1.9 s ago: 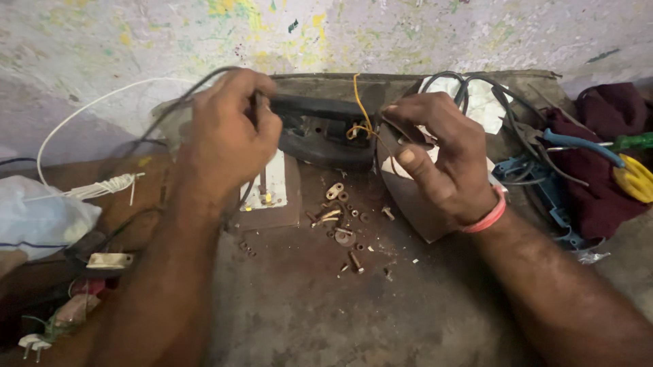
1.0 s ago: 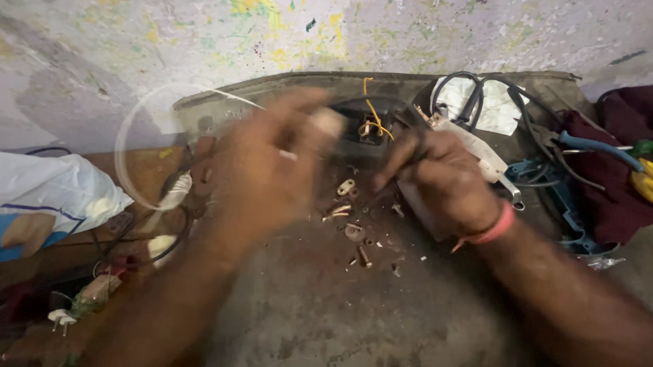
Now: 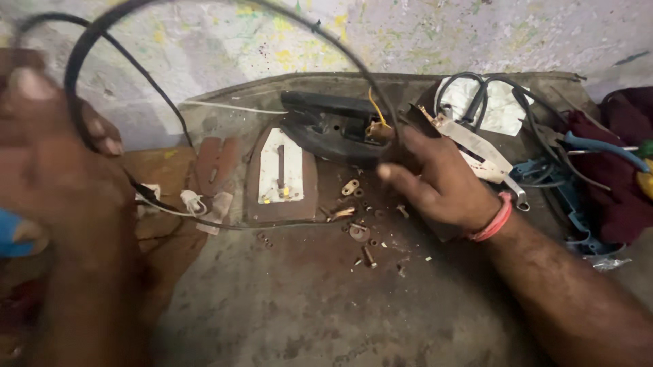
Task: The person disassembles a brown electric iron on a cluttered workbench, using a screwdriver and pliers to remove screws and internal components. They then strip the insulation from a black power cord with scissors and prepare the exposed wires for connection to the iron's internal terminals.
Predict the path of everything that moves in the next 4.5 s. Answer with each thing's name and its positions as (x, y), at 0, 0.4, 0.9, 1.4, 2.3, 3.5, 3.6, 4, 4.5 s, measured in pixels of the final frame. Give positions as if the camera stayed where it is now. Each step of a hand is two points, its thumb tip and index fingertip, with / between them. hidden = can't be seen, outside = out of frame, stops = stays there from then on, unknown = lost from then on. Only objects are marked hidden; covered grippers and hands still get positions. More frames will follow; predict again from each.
black power cord with taped joints: (265, 6) (225, 128) (252, 125) (292, 77) (421, 200) (357, 170) (357, 166) (340, 60) (312, 101)
bundle of thin white wire: (192, 202) (216, 212) (226, 211) (215, 208) (209, 211) hidden hidden (211, 207) (211, 207)
white electrical socket: (146, 199) (216, 217) (202, 209) (189, 201) (225, 227) (235, 246) (230, 239) stops
left hand: (49, 97)/(69, 91) (169, 131)/(169, 128) (223, 138)/(223, 129) (174, 167)/(184, 152) (113, 96)/(106, 106) (318, 169)/(343, 154) (318, 169)/(343, 151) (196, 82)/(196, 62) (164, 84)/(174, 71)
right hand: (391, 172)/(379, 133) (477, 100)/(415, 105) (264, 104)/(264, 103) unknown

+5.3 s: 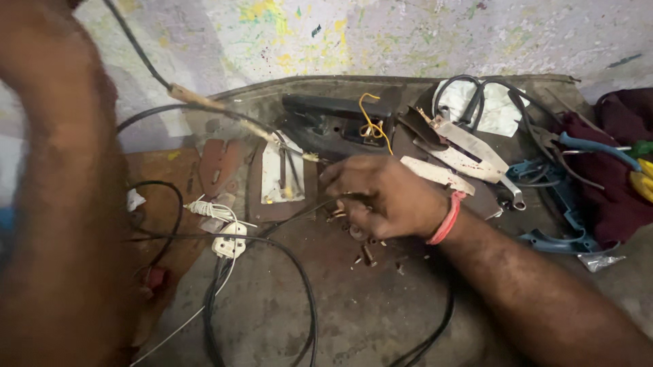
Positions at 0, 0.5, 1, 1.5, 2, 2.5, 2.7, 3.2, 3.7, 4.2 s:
black power cord with taped joints: (230, 114) (294, 212) (349, 138) (355, 143) (364, 139) (357, 127) (359, 135) (359, 125) (359, 139) (361, 136)
left hand: outside (277, 60)/(297, 51) (351, 137)/(355, 102) (352, 148)/(363, 87) (359, 148)/(355, 133) (347, 140)/(354, 134) (354, 143)/(361, 131) (352, 131)/(347, 148) (345, 156)/(361, 151) (349, 148)/(357, 148)
right hand: (350, 207)/(334, 195) (343, 206)/(335, 195) (358, 166)/(359, 156) (369, 157)/(368, 133) (385, 143)/(386, 132) (398, 138)/(390, 139) (392, 132)/(394, 131) (407, 124)/(401, 118) (414, 120)/(406, 117) (413, 117)/(411, 113)

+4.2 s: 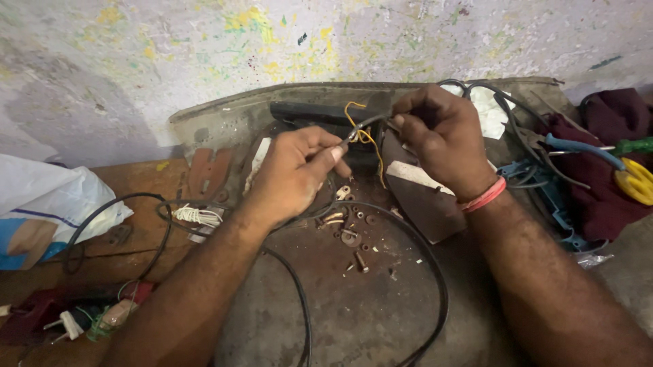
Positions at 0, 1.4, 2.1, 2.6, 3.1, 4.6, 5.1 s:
black power cord with taped joints: (349, 140) (273, 207) (244, 188) (223, 189) (267, 134) (284, 151) (350, 159)
yellow-handled scissors: (632, 179) (616, 183) (584, 168) (538, 147) (399, 162) (335, 150) (390, 104)
left hand: (337, 152)/(346, 152) (300, 119)/(305, 110) (223, 89)/(232, 63) (167, 88)/(143, 51) (217, 99)/(227, 108) (284, 111)/(297, 109) (351, 177)/(342, 171)
right hand: (400, 120)/(398, 116) (607, 180)/(607, 168) unknown

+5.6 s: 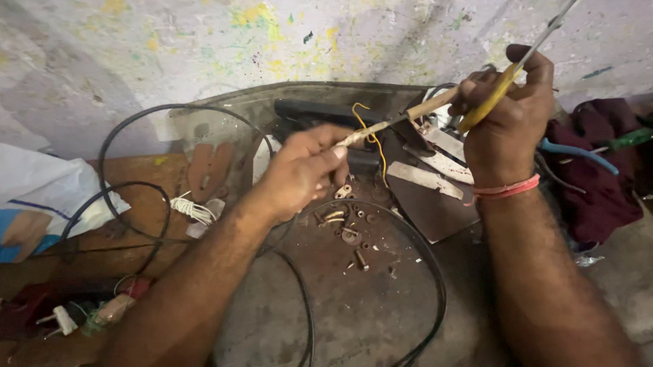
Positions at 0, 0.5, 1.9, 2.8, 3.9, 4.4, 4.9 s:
black power cord with taped joints: (388, 122) (392, 131) (391, 146) (396, 150) (367, 163) (375, 154) (394, 209)
yellow-handled scissors: (515, 69) (528, 71) (510, 71) (463, 78) (475, 72) (455, 83) (427, 103)
left hand: (343, 151)/(355, 147) (348, 154)/(347, 166) (365, 163)/(358, 190) (383, 178)/(374, 134) (365, 174)/(351, 170) (369, 169)/(359, 166) (358, 145)/(366, 138)
right hand: (476, 86)/(512, 55) (496, 82)/(528, 53) (475, 88)/(501, 56) (427, 111)/(445, 60) (435, 99)/(459, 56) (410, 107)/(446, 71) (382, 154)/(403, 98)

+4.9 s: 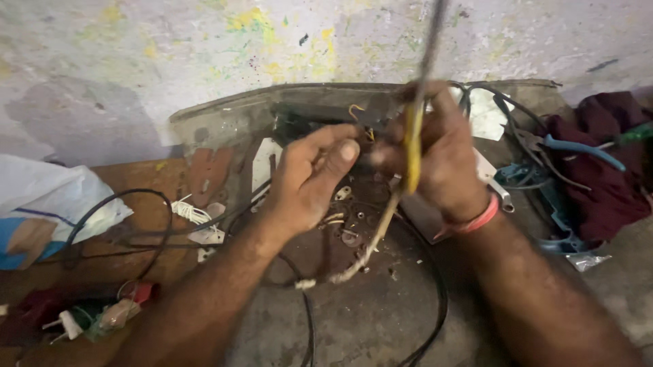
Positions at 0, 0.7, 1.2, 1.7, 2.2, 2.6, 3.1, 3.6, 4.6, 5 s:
black power cord with taped joints: (388, 214) (293, 215) (299, 208) (314, 221) (332, 208) (346, 201) stops
yellow-handled scissors: (418, 107) (393, 116) (357, 133) (351, 131) (401, 117) (420, 118) stops
left hand: (350, 151)/(358, 143) (244, 87)/(263, 87) (250, 91)/(258, 85) (300, 120)/(305, 123) (357, 93)/(368, 88) (387, 90)/(396, 84) (389, 92)/(386, 90) (389, 96)/(399, 88) (387, 94)/(395, 91) (386, 100)/(396, 96)
right hand: (375, 159)/(394, 103) (370, 184)/(371, 96) (371, 214)/(369, 142) (362, 209)/(367, 141) (399, 178)/(413, 121) (404, 186)/(430, 120) (409, 181)/(430, 123) (399, 194)/(421, 127) (403, 183)/(426, 124) (398, 196)/(420, 128)

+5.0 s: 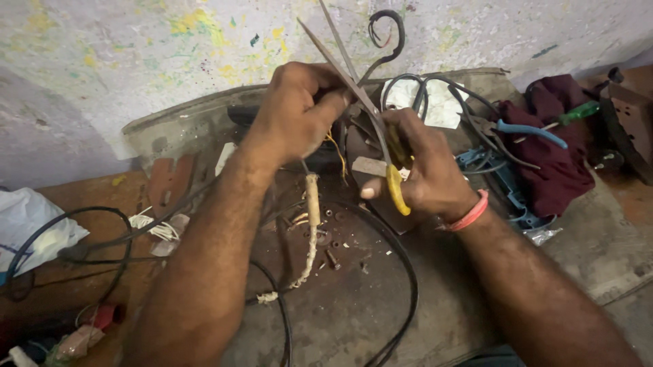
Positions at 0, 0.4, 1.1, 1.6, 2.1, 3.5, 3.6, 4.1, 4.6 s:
yellow-handled scissors: (373, 114) (379, 113) (372, 121) (375, 119) (380, 114) (375, 121) (373, 118) (373, 117) (369, 127)
left hand: (343, 99)/(353, 94) (346, 95)/(350, 96) (343, 104)/(358, 96) (341, 97)/(352, 94) (342, 94)/(351, 84) (342, 105)/(351, 102) (343, 103)/(351, 99) (346, 108)/(352, 106) (339, 110)/(349, 107)
right hand: (363, 192)/(378, 124) (371, 179)/(384, 123) (362, 200)/(375, 127) (373, 180)/(384, 126) (367, 188)/(387, 114) (361, 191)/(378, 125) (363, 187)/(378, 125) (359, 193)/(374, 118) (358, 198)/(375, 129)

